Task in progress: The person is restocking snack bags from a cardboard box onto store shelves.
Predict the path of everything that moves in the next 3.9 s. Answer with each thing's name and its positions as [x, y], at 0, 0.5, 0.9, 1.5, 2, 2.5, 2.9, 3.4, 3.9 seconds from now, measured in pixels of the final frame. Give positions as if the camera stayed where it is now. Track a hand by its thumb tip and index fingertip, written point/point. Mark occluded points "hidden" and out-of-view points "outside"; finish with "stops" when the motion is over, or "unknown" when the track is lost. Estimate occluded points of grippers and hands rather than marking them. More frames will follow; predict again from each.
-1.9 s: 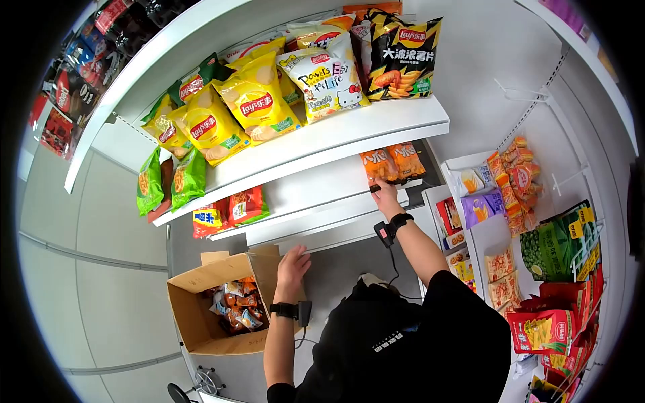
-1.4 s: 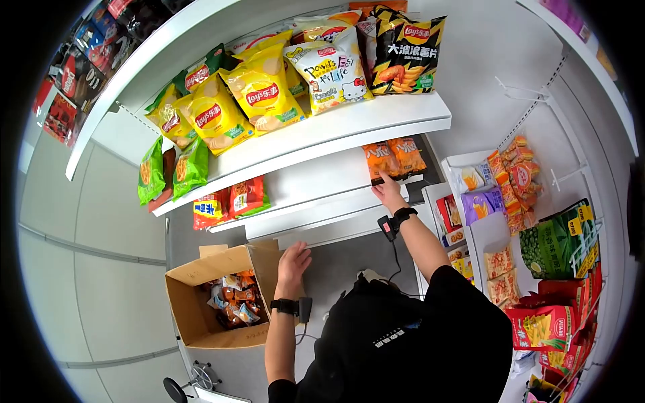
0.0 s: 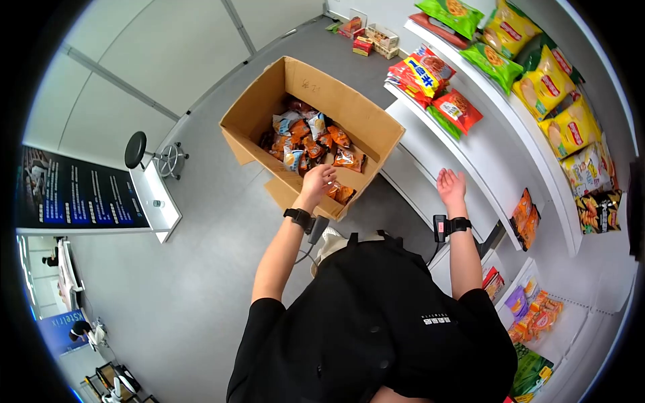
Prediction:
left hand: [326, 164]/[331, 166] [283, 167]/[287, 168] [281, 163]/[282, 165] [276, 161]/[281, 162] [279, 161]/[285, 164] [280, 164]/[287, 168] [281, 163]/[288, 167] [282, 161]/[287, 163] [271, 173]/[276, 173]
right hand: [460, 171]/[447, 169] [403, 139]/[391, 141] [378, 121]/[368, 126] [333, 120]/[331, 124] [346, 141]/[345, 149] [347, 143]/[346, 151] [343, 148]/[342, 150] [341, 149]/[337, 146] [336, 142]/[336, 142]

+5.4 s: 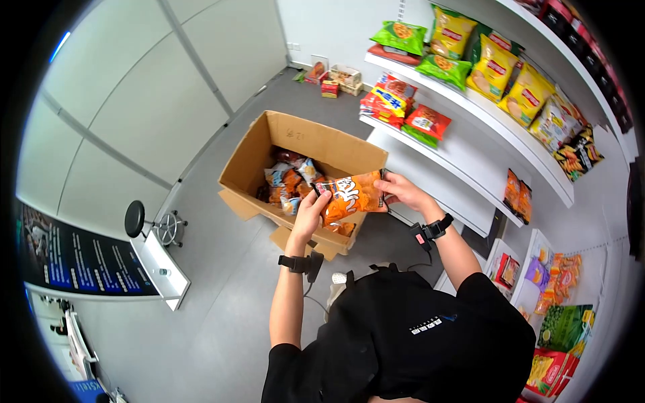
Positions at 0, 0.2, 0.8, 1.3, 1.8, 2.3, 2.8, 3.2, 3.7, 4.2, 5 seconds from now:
orange snack bag: [352, 195] [391, 200] [478, 234] [497, 205] [496, 177] stops
left hand: [327, 192]/[333, 189] [368, 189]/[374, 191] [463, 207]/[466, 218] [474, 192]/[466, 194] [454, 176]/[449, 180] [448, 171]/[444, 176] [447, 175]/[441, 180] [437, 192]/[435, 196] [407, 204]/[409, 207] [340, 204]/[344, 207] [277, 205]/[283, 207]
right hand: [377, 182]/[373, 184] [416, 196]/[409, 196] [495, 243]/[486, 245] [503, 227]/[498, 223] [494, 190]/[490, 188] [499, 190]/[493, 187] [505, 194]/[491, 192] [503, 208]/[489, 205] [492, 211]/[480, 210] [472, 189]/[460, 189] [379, 137]/[371, 143]

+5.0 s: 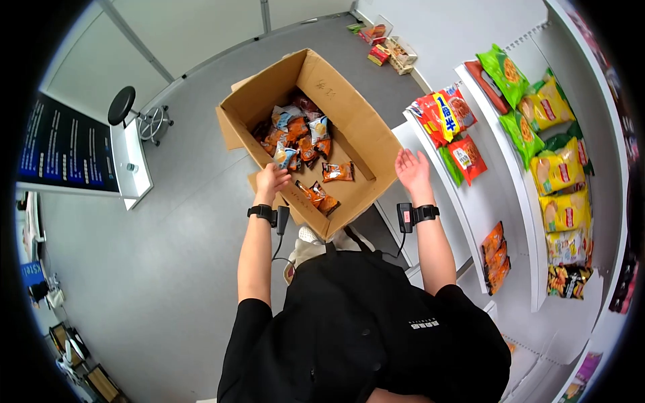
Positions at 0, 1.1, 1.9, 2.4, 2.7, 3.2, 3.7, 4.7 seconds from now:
orange snack bag: [338, 172] [338, 172] [334, 170] [318, 170] [315, 161] [320, 152] [324, 171] [436, 222]
left hand: [274, 163]/[279, 167] [265, 154]/[276, 166] [263, 161]/[276, 168] [266, 158]/[277, 167] [268, 159]/[278, 166] [296, 158]/[302, 168] [310, 162]/[317, 167] [435, 205]/[432, 211]
right hand: [419, 151]/[406, 150] [342, 155]/[341, 165] [338, 167]/[342, 169] [322, 164]/[324, 169] [321, 157]/[322, 162] [325, 144]/[330, 149] [334, 168]/[338, 172] [448, 230]/[439, 224]

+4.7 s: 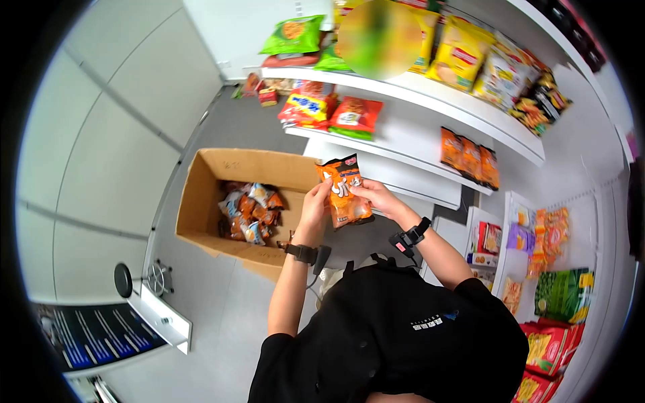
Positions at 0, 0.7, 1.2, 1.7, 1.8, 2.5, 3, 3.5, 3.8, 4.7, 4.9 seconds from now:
orange snack bag: [345, 190] [433, 181] [422, 154] [428, 146] [429, 147] [428, 147] [426, 137] stops
left hand: [326, 181]/[336, 186] [431, 194]/[428, 193] [424, 160]/[421, 163] [429, 141]/[426, 145] [431, 140]/[428, 145] [434, 141]/[424, 149] [423, 150]/[412, 158] [386, 172]/[380, 178] [349, 184]/[349, 189] [240, 242]/[244, 243] [238, 248]/[242, 247]
right hand: [353, 188]/[346, 190] [448, 181]/[438, 182] [465, 182]/[456, 184] [477, 183]/[471, 185] [477, 182]/[470, 184] [474, 183]/[467, 185] [475, 187]/[468, 189] [449, 189]/[442, 192] [432, 186]/[426, 189] [336, 186]/[333, 190] [316, 191]/[314, 195]

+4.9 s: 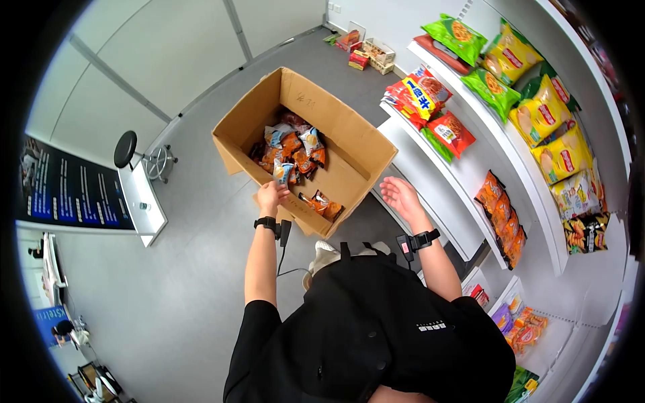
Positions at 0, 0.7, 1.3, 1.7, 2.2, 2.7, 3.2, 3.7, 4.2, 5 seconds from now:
orange snack bag: [319, 156] [319, 156] [319, 156] [319, 156] [319, 154] [315, 165] [318, 157] [309, 141] [318, 150] [429, 149]
left hand: [274, 182]/[278, 183] [268, 179]/[275, 181] [258, 165]/[265, 169] [257, 164]/[265, 169] [258, 166]/[266, 172] [260, 166]/[268, 171] [261, 168]/[267, 171] [285, 152]/[294, 158] [312, 149]/[315, 151] [423, 172]/[419, 166]
right hand: [393, 179]/[387, 181] [341, 144]/[337, 150] [325, 139]/[325, 146] [317, 153]/[322, 161] [310, 154]/[322, 156] [311, 159]/[315, 170] [319, 144]/[312, 155] [329, 129]/[313, 139] [346, 154]/[326, 157] [432, 174]/[425, 164]

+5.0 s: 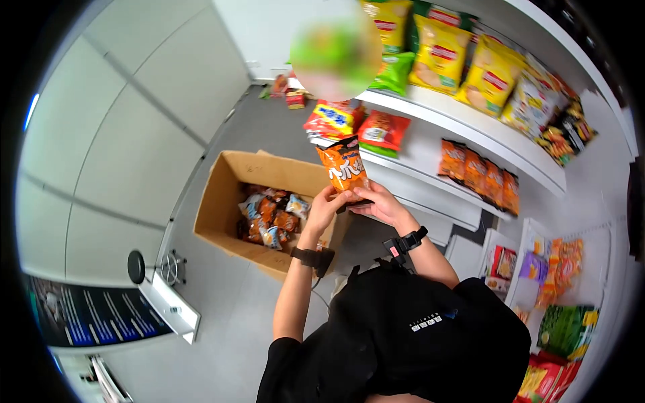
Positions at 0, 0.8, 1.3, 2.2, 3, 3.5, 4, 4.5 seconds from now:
orange snack bag: [344, 169] [439, 163] [426, 154] stops
left hand: [348, 192]/[347, 186] [431, 182]/[430, 180] [420, 163]/[419, 165] [424, 157]/[422, 161] [405, 180]/[399, 187] [349, 204]/[350, 211] [295, 245]/[302, 248] [273, 252]/[279, 253]
right hand: [359, 189]/[352, 182] [447, 179]/[440, 173] [456, 184]/[447, 182] [468, 190]/[458, 192] [457, 193]/[446, 197] [432, 190]/[423, 194] [384, 193]/[377, 201] [336, 202]/[334, 209]

